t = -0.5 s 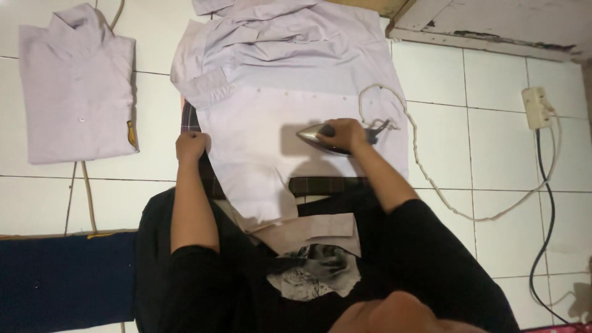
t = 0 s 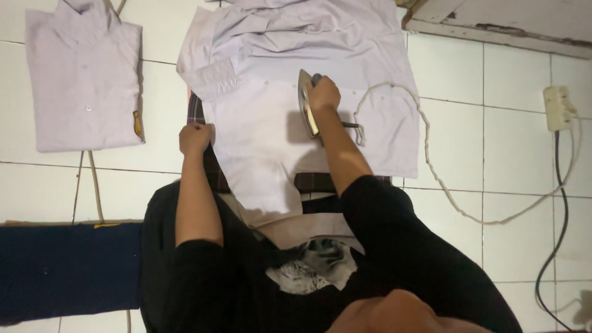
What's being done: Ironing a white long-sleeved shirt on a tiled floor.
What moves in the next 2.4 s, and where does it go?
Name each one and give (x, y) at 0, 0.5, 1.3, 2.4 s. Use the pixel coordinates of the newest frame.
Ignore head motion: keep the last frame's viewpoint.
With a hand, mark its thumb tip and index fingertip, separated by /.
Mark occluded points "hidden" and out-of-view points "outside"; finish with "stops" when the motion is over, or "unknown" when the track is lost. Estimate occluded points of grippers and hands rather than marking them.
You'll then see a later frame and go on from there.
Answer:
corded metal clothes iron: (312, 104) (349, 141) (320, 147) (316, 138)
left hand: (209, 127)/(207, 132) (222, 140)/(217, 149) (224, 155)/(214, 151) (220, 143)/(216, 150)
right hand: (308, 85)/(321, 88) (338, 146)/(349, 139) (306, 153)/(316, 143) (302, 138)/(311, 133)

